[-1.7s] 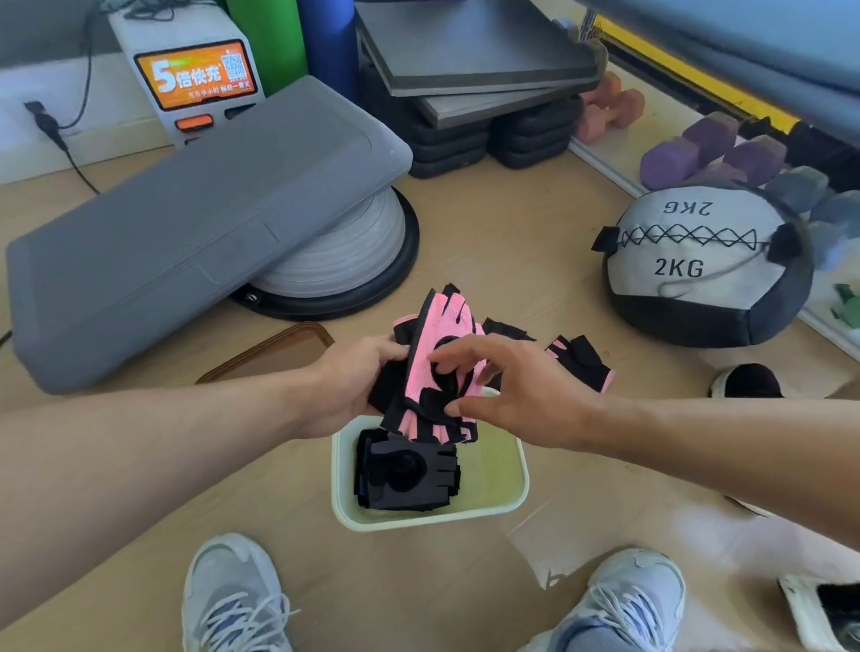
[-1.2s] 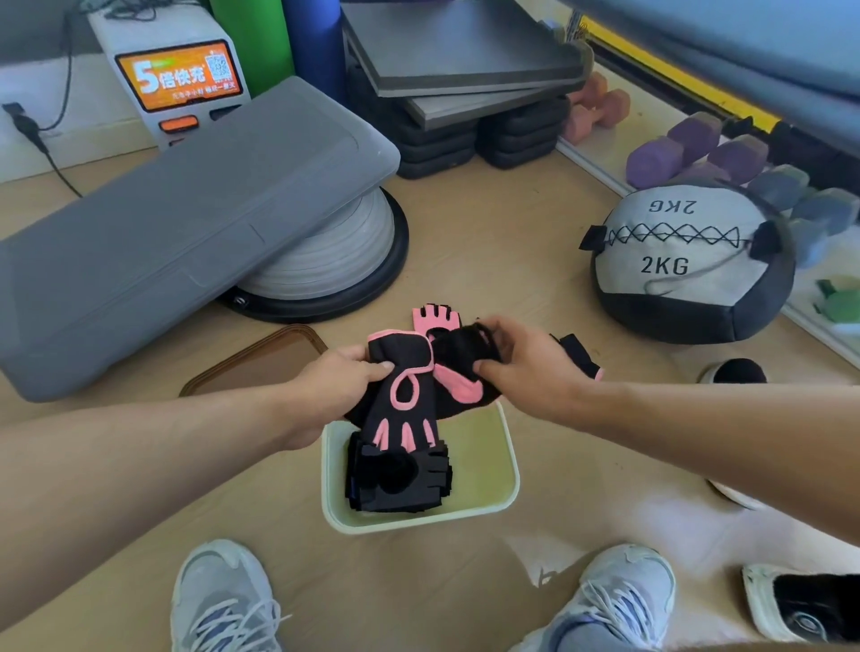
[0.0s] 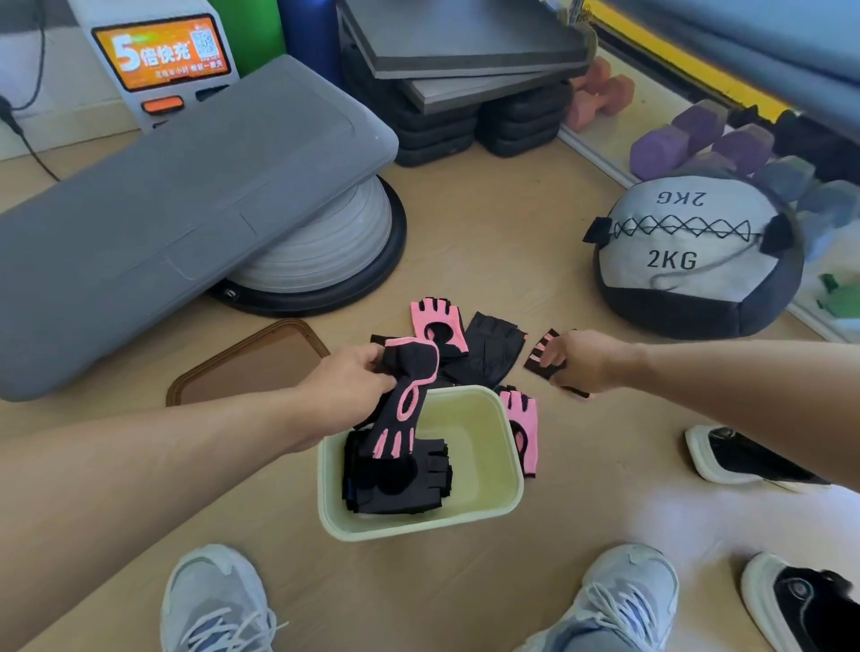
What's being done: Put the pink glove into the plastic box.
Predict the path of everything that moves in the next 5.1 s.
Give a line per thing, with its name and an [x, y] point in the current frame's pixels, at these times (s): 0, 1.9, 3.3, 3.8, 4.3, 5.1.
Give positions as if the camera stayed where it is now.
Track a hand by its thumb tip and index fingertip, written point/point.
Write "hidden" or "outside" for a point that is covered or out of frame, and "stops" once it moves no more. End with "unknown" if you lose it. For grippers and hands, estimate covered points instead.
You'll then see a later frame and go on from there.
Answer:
black glove with pink trim: [402, 395] [384, 390] [488, 458] [385, 493] [474, 473] hidden
black glove with pink trim: [551, 359] [482, 421] [443, 426] [434, 441] [435, 435] [389, 472]
left hand: [391, 376]/[412, 367] [428, 345]/[427, 394] [418, 438]/[456, 392] [412, 436]/[424, 418] [346, 396]/[368, 380] [334, 427]/[358, 396]
right hand: [555, 381]/[545, 364] [443, 397]/[446, 365] [454, 361]/[441, 340] [438, 415]/[428, 405] [430, 404]/[434, 408] [419, 440]/[431, 423]

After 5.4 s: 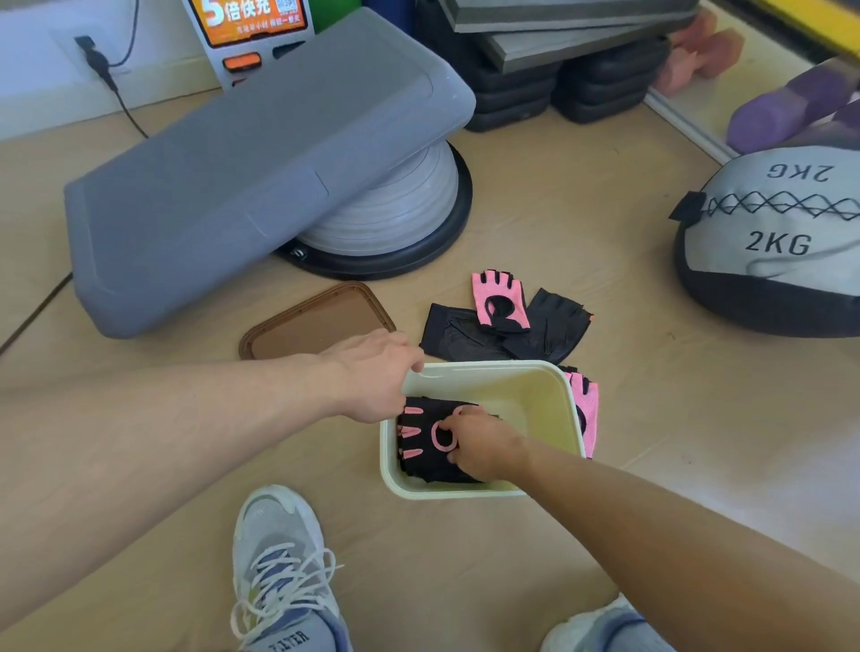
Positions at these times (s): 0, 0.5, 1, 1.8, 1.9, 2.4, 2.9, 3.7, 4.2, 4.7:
pink fingerless glove: [585, 407] [585, 407] [584, 394] [503, 312] [504, 315] [491, 273] [514, 429] [515, 353] [508, 353] [478, 402]
pink fingerless glove: [500, 301] [500, 301] [500, 301] [500, 301] [500, 279] [461, 255] [435, 292] [442, 339] [439, 342] [407, 412]
left hand: [399, 389]/[424, 358] [417, 379]/[441, 348] [403, 343]/[426, 299] [394, 332]/[409, 303] [394, 336]/[409, 308] [450, 226]/[458, 290] [431, 309]/[449, 296] [501, 317]/[510, 340] [484, 333]/[503, 343] [419, 394]/[436, 383]
right hand: [453, 453]/[446, 432] [574, 280]/[568, 276] [583, 420]/[589, 420] [503, 328]/[517, 329] [502, 330]/[516, 330] [513, 279]/[512, 274] [525, 396]/[521, 405] [511, 330]/[512, 340] [501, 362]/[504, 346] [501, 402]/[492, 389]

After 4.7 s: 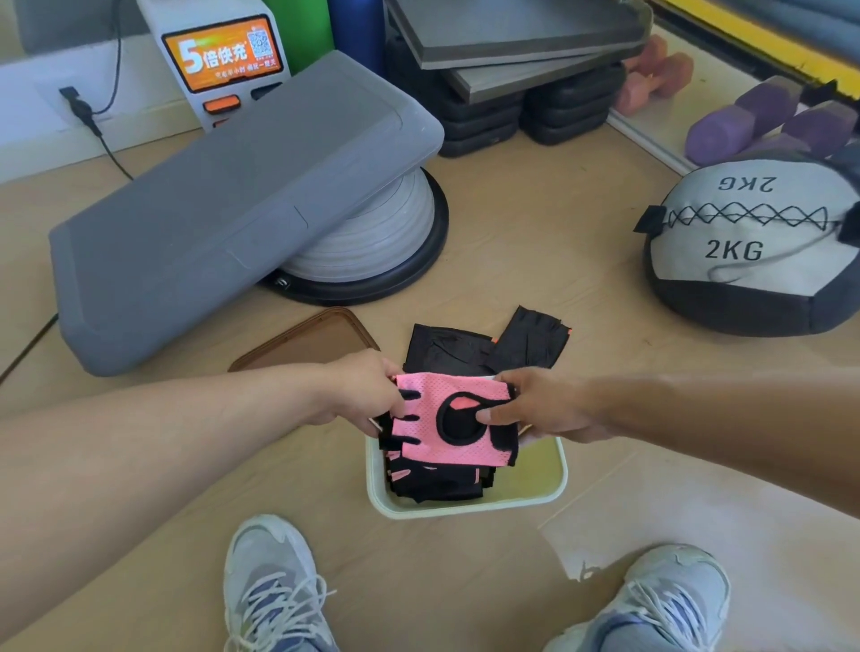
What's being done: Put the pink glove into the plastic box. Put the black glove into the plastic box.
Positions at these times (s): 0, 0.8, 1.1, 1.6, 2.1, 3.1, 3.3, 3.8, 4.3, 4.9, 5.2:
pink fingerless glove: [454, 419] [435, 443] [414, 459] [438, 444] [421, 444] [438, 445] stops
black glove with orange tips: [447, 351] [447, 351] [447, 351] [447, 351] [447, 351] [447, 351] [447, 351] [447, 351] [484, 307] [420, 350] [434, 340]
black glove with orange tips: [529, 341] [529, 341] [529, 341] [529, 341] [529, 341] [529, 341] [529, 341] [529, 341] [521, 290] [532, 332] [493, 328]
left hand: [400, 415]/[416, 403] [376, 415]/[394, 400] [358, 405]/[390, 402] [365, 410]/[396, 401] [372, 408]/[398, 391] [376, 403]/[396, 381] [363, 387]/[386, 368] [385, 367]/[390, 349] [413, 352]/[405, 313] [413, 329]/[418, 331] [420, 327]/[446, 316]
right hand: [479, 418]/[471, 405] [454, 439]/[458, 433] [442, 459]/[431, 447] [471, 437]/[493, 439] [458, 462]/[418, 443] [439, 380]/[426, 382] [487, 348]/[473, 349] [480, 377]/[491, 336] [529, 316]/[532, 305] [522, 363]/[518, 321] [470, 350]/[480, 308]

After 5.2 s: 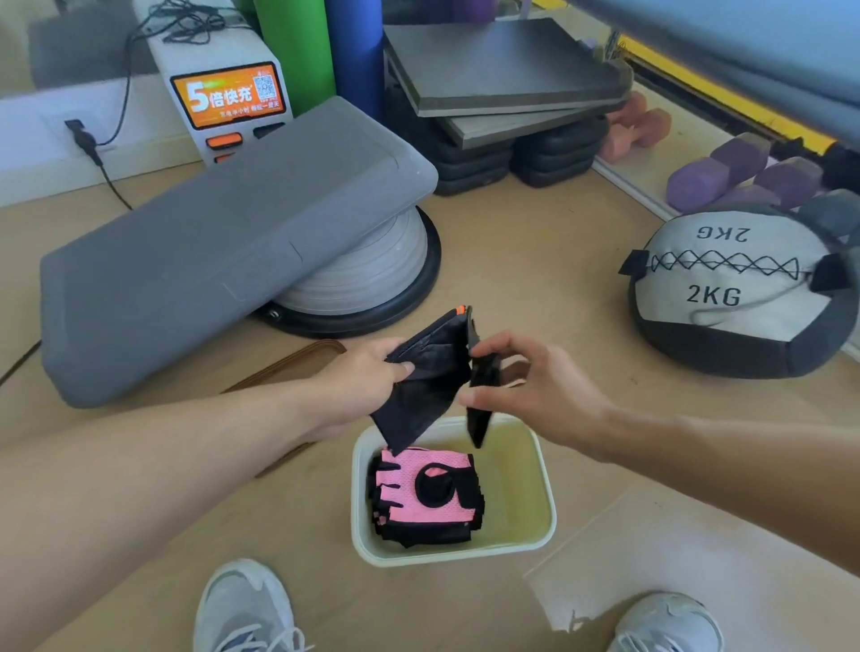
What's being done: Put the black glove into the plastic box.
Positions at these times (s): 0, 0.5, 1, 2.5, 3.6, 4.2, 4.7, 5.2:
black glove with orange tips: [423, 380] [409, 364] [415, 355] [433, 480] hidden hidden hidden hidden
black glove with orange tips: [481, 380] [459, 365] [507, 357] [464, 395] [430, 483] [430, 500] [419, 497] [432, 498]
left hand: [410, 368]/[436, 356] [417, 364]/[437, 341] [407, 354]/[418, 341] [441, 382]/[450, 389] [394, 443]/[393, 434] [370, 458]/[380, 421] [383, 453]/[377, 410] [318, 421]/[311, 392]
right hand: [459, 395]/[470, 352] [486, 366]/[514, 362] [507, 352]/[513, 336] [498, 386]/[494, 340] [461, 471]/[453, 465] [470, 475]/[471, 454] [440, 512]/[415, 501] [419, 331]/[400, 325]

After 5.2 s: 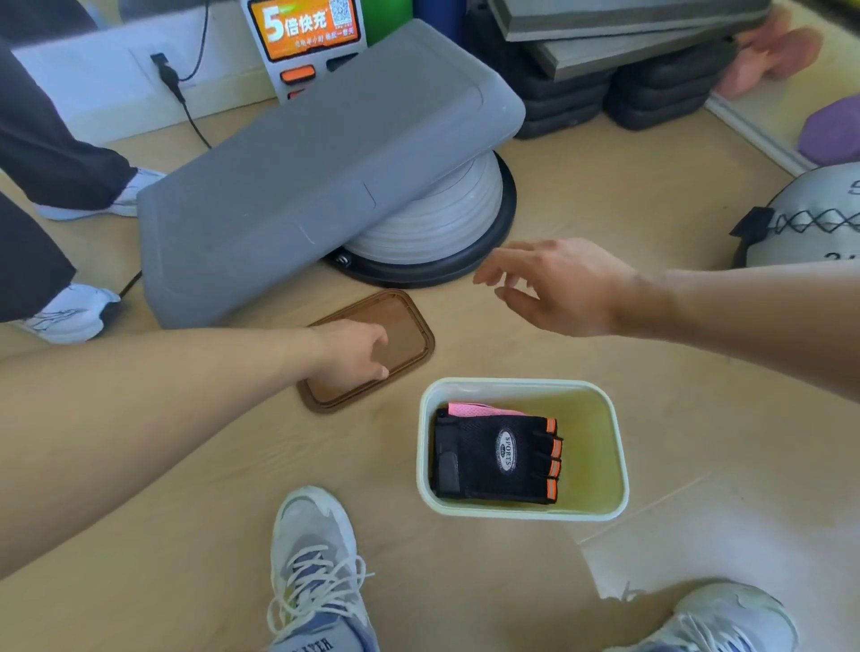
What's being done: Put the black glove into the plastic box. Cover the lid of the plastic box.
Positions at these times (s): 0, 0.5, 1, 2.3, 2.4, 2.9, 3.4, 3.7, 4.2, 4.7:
pale green plastic box: [523, 449] [523, 449] [523, 449] [523, 449] [523, 449] hidden hidden hidden [541, 438] [528, 389]
brown plastic lid: [365, 348] [362, 345] [364, 348] [525, 451] [525, 450] [522, 460] [510, 454] [513, 454] [557, 383] [555, 338]
left hand: [387, 369]/[380, 340] [345, 401]/[356, 388] [349, 399]/[347, 387] [437, 388]/[427, 393] [439, 389]/[426, 391] [423, 402]/[419, 403] [426, 407]/[428, 362] [431, 408]/[427, 363] [466, 367]/[433, 328] [476, 374]/[445, 342]
right hand: [501, 285]/[481, 278] [463, 320]/[442, 304] [522, 309]/[506, 303] [610, 415]/[612, 421] [610, 412]/[608, 421] [613, 424]/[614, 427] [567, 423]/[591, 383] [565, 422]/[588, 383] [638, 381]/[635, 409] [608, 367]/[614, 382]

